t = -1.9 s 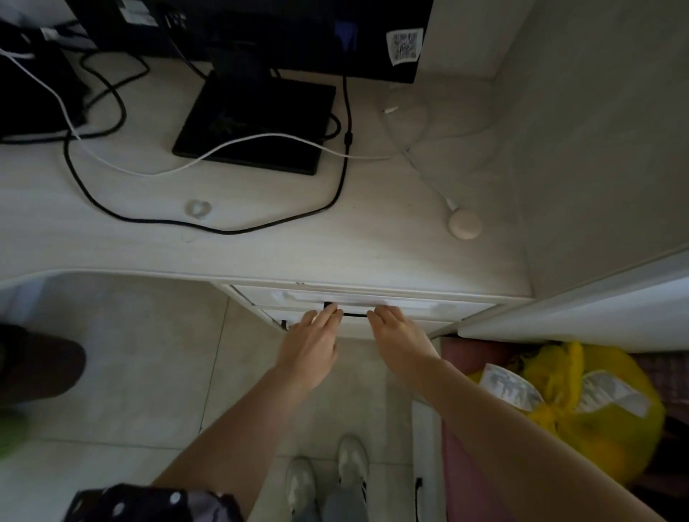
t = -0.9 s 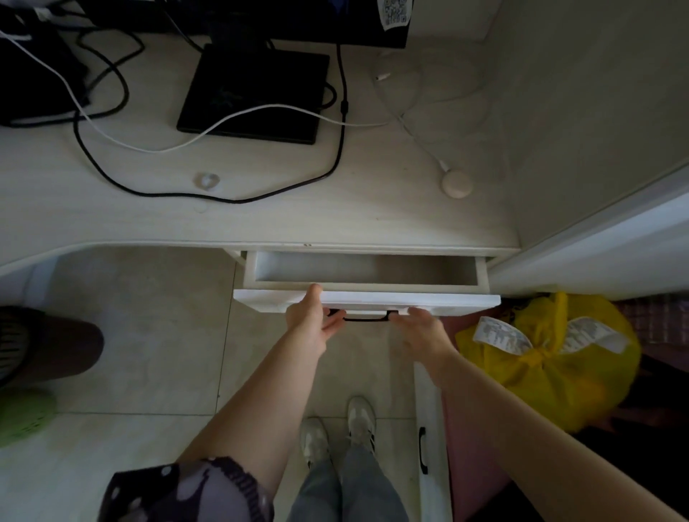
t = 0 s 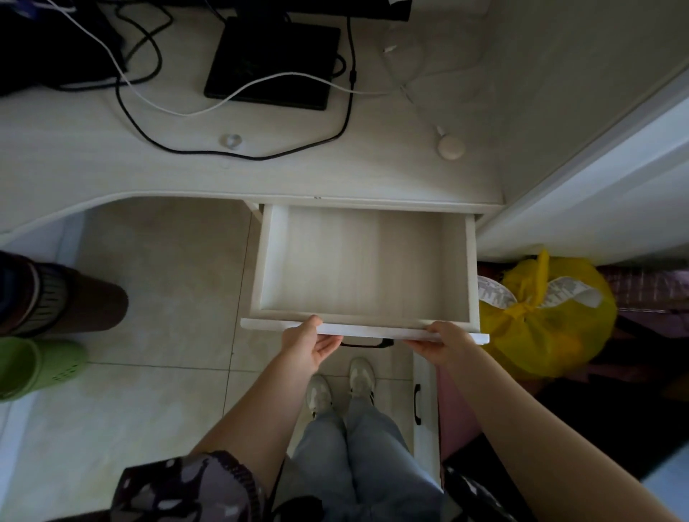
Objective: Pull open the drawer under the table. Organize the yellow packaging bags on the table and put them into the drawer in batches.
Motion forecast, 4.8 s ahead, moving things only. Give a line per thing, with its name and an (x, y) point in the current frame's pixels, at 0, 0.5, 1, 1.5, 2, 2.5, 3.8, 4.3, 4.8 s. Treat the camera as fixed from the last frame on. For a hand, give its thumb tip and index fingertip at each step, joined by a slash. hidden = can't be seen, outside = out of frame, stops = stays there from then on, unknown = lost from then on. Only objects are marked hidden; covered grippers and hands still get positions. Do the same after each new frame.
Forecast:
white drawer with black handle: (366, 274) (365, 287) (364, 256) (364, 256) (364, 256) hidden hidden hidden hidden
left hand: (325, 322)/(327, 328) (320, 351)/(323, 358) (242, 356)/(250, 364) (44, 418)/(58, 415) outside outside outside outside outside
right hand: (421, 328)/(429, 327) (418, 361)/(421, 361) (313, 318)/(318, 325) (131, 349)/(123, 351) outside/(16, 321) outside outside outside outside

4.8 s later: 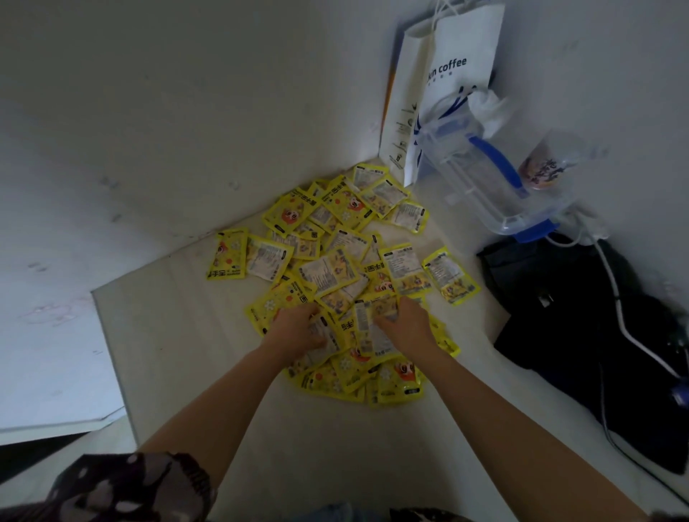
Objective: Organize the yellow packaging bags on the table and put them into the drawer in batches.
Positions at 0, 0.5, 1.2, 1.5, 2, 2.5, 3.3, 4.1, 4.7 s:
bunch of yellow packets: (317, 340) (317, 341) (307, 358) (293, 353) (267, 315) (274, 322) (273, 348) (316, 503) outside
bunch of yellow packets: (377, 326) (377, 327) (386, 328) (402, 327) (418, 331) (418, 334) (431, 345) (443, 500) outside
left hand: (327, 341)/(316, 312) (327, 338)/(320, 308) (322, 349)/(304, 312) (304, 338)/(291, 329) (274, 297)/(262, 295) (282, 301)/(260, 294) (272, 335)/(263, 334) (308, 504)/(301, 489) outside
right hand: (376, 313)/(390, 311) (374, 312)/(405, 296) (377, 309)/(400, 309) (395, 309)/(413, 314) (417, 313)/(426, 323) (415, 315)/(427, 330) (429, 329)/(431, 328) (449, 497)/(452, 488) outside

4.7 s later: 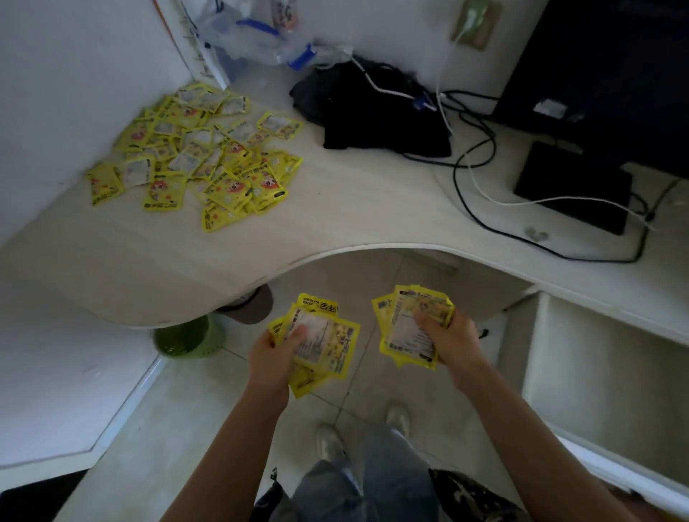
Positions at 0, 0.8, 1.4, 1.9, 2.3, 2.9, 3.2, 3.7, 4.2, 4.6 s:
bunch of yellow packets: (318, 343) (548, 406) (568, 402) (538, 398) (549, 395) (539, 410) (539, 410) hidden hidden hidden
bunch of yellow packets: (415, 325) (639, 416) (623, 422) (582, 421) (582, 429) (582, 429) hidden hidden hidden hidden
left hand: (305, 331)/(303, 326) (568, 394)/(557, 390) (593, 390)/(577, 392) (552, 392)/(547, 384) (564, 396)/(544, 372) (495, 372)/(493, 364) (398, 371)/(397, 362) (271, 317)/(271, 311) (231, 230)/(231, 228) (214, 197)/(208, 200)
right hand: (415, 310)/(420, 313) (653, 404)/(652, 403) (637, 410)/(636, 414) (594, 417)/(592, 414) (624, 413)/(625, 403) (561, 355)/(550, 345) (465, 338)/(455, 328) (351, 277)/(349, 272) (286, 189)/(285, 185) (259, 172)/(271, 166)

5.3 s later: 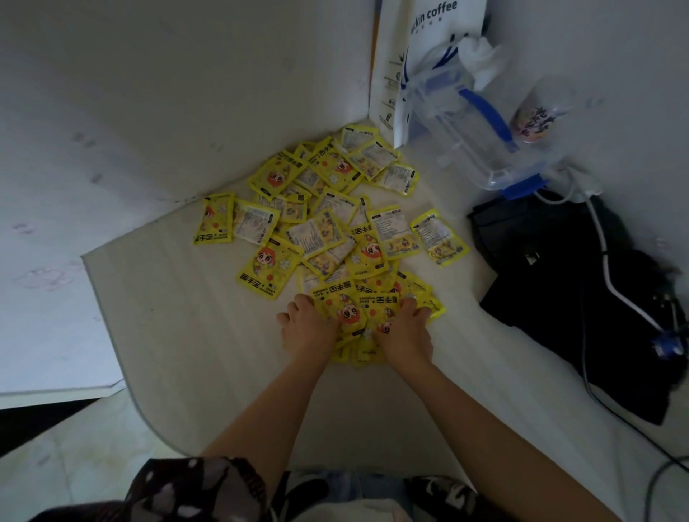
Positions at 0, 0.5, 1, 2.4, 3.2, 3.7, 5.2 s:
bunch of yellow packets: (339, 311) (350, 312) (347, 321) (325, 346) (321, 357) (321, 359) (270, 268)
bunch of yellow packets: (380, 320) (388, 318) (387, 317) (380, 304) (359, 322) (359, 328) (370, 261)
left hand: (339, 316)/(309, 304) (351, 311)/(324, 294) (347, 323)/(341, 307) (326, 343)/(330, 322) (324, 352)/(324, 329) (324, 355)/(322, 333) (268, 270)/(257, 263)
right hand: (371, 331)/(407, 302) (376, 331)/(401, 304) (387, 321)/(389, 319) (379, 298)/(386, 297) (370, 331)/(373, 313) (361, 330)/(371, 316) (368, 258)/(381, 261)

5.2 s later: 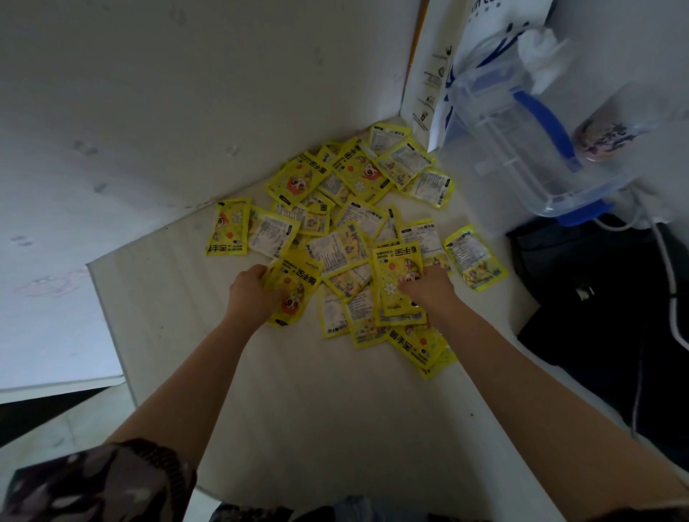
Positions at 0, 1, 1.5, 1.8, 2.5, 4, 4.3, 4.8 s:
bunch of yellow packets: (289, 287) (293, 343) (317, 417) (319, 485) outside outside outside outside
bunch of yellow packets: (397, 282) (412, 315) (437, 382) (440, 456) outside outside outside outside
left hand: (287, 290)/(274, 281) (294, 337)/(279, 328) (310, 401)/(300, 392) (316, 457)/(305, 442) outside outside outside outside
right hand: (396, 281)/(410, 283) (408, 318)/(415, 313) (434, 382)/(437, 368) (439, 454)/(441, 436) outside outside outside outside

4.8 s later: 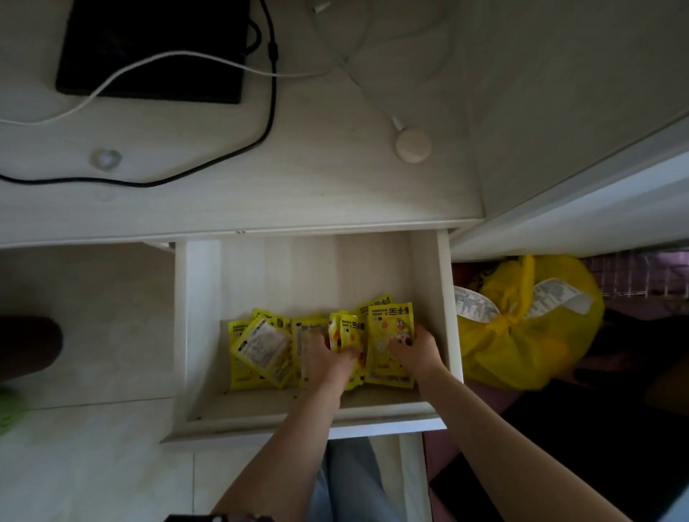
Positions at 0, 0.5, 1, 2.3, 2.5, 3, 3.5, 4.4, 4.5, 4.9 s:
bunch of yellow packets: (347, 347) (347, 350) (343, 365) hidden hidden hidden hidden hidden hidden hidden
bunch of yellow packets: (389, 342) (386, 339) (385, 360) hidden hidden hidden hidden hidden hidden hidden
left hand: (357, 347)/(340, 341) (334, 349)/(331, 351) (263, 366)/(258, 355) outside outside outside outside outside outside outside
right hand: (392, 343)/(397, 334) (393, 348)/(403, 339) (380, 335)/(380, 307) outside outside outside outside outside outside outside

